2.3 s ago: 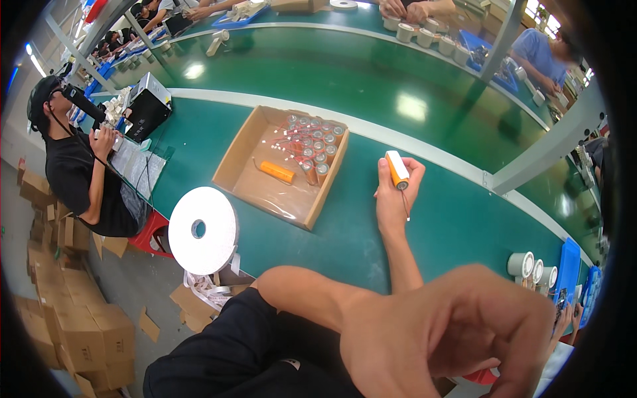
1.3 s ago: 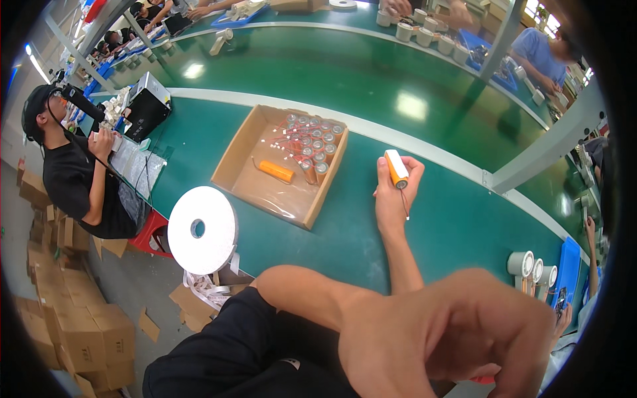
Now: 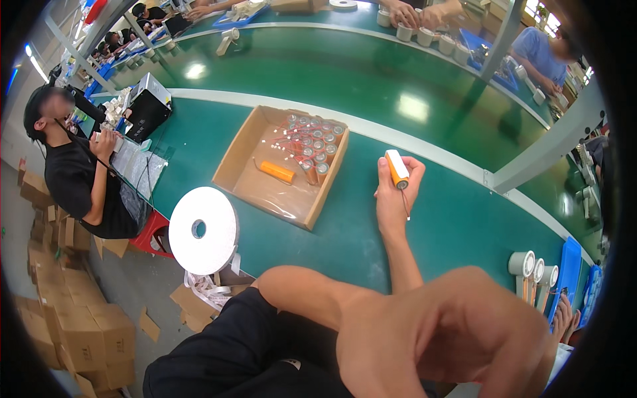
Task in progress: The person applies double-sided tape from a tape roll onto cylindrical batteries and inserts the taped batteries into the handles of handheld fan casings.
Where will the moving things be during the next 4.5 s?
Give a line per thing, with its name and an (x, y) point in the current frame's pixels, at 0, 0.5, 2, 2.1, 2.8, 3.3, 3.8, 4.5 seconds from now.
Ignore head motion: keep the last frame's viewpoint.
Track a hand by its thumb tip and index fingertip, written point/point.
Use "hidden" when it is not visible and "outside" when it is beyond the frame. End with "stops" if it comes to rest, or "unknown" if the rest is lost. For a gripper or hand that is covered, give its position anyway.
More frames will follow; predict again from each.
left hand: outside (393, 379)/outside (368, 354)/outside (383, 352)/outside outside unknown

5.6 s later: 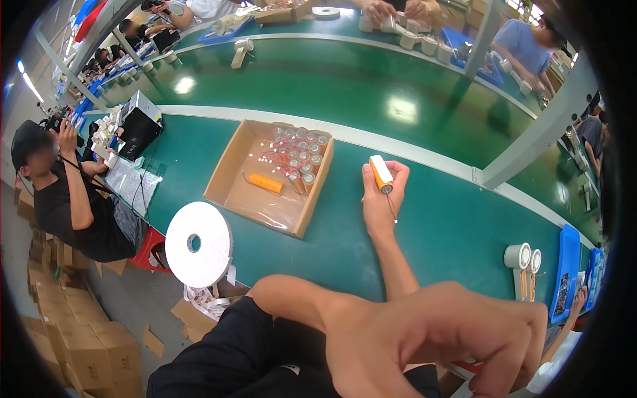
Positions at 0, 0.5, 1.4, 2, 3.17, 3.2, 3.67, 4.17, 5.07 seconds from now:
left hand: outside outside outside outside outside outside outside outside/(469, 397) outside/(474, 395)

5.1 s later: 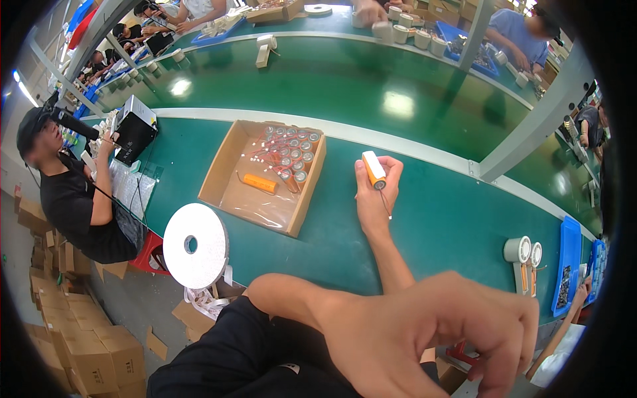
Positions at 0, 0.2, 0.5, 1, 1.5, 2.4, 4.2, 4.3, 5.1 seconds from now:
orange cylindrical battery with wire lead: (374, 170) (374, 170) (376, 169) (374, 172) (371, 170) (381, 171) (438, 271) (440, 270) (399, 250)
white handheld fan casing: (265, 50) (265, 50) (265, 50) (265, 50) (278, 48) (345, 37) (354, 254) (357, 252) (348, 224)
left hand: outside outside outside/(498, 348) (384, 65)/(376, 68) (259, 78)/(270, 69) (336, 86)/(323, 84) (379, 199)/(381, 184) (380, 193)/(382, 177) (388, 190)/(388, 181)
right hand: (360, 161)/(376, 160) (360, 161)/(375, 162) (357, 160)/(372, 160) (358, 165)/(374, 165) (349, 171)/(368, 171) (364, 168)/(380, 168) (436, 272)/(449, 260) (438, 270)/(452, 259) (401, 250)/(416, 229)

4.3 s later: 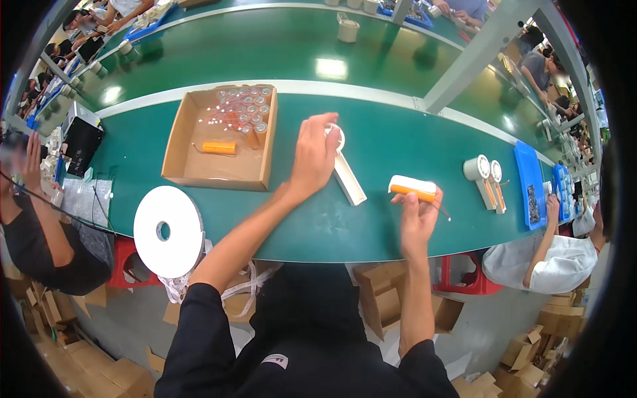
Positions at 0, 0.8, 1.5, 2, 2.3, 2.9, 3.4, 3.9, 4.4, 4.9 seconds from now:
orange cylindrical battery with wire lead: (412, 190) (381, 181) (366, 186) (369, 199) (368, 201) (370, 197) (385, 100) (377, 76) (371, 59) (371, 59)
white handheld fan casing: (341, 166) (339, 162) (343, 166) (353, 173) (354, 176) (360, 175) (375, 81) (363, 49) stops
left hand: (338, 132)/(336, 118) (344, 128)/(342, 122) (349, 130)/(345, 121) (359, 137)/(354, 126) (356, 139)/(351, 129) (369, 145)/(358, 125) (334, 121)/(334, 111) (345, 132)/(345, 124) (355, 174)/(358, 159) (264, 331)/(267, 329)
right hand: (410, 192)/(419, 180) (372, 177)/(381, 154) (355, 182)/(357, 163) (357, 185)/(356, 169) (367, 223)/(355, 176) (355, 224)/(354, 170) (375, 99)/(377, 79) (358, 66)/(368, 46) (236, 140)/(235, 135) (217, 148)/(216, 134)

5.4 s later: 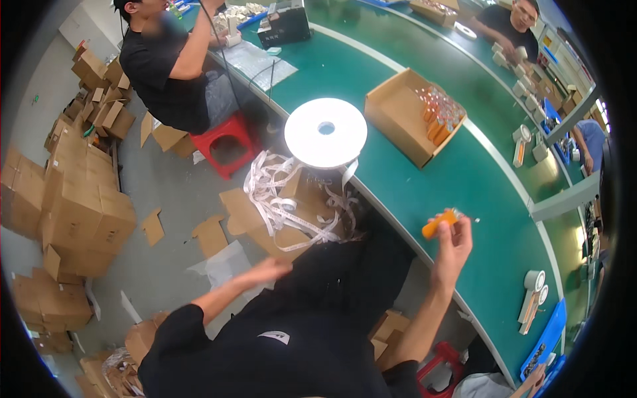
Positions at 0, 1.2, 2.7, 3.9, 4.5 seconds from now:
orange cylindrical battery with wire lead: (439, 224) (346, 273) (396, 283) (401, 278) (416, 291)
large white double-sided tape roll: (325, 132) (345, 155) (371, 223) (368, 237) (374, 245)
left hand: (291, 267)/(293, 266) (344, 210)/(337, 159) (340, 267)/(364, 233) (352, 284)/(365, 241) (365, 295)/(371, 249)
right hand: (444, 221)/(447, 211) (337, 277)/(344, 263) (386, 280)/(401, 272) (398, 272)/(407, 274) (412, 291)/(420, 298)

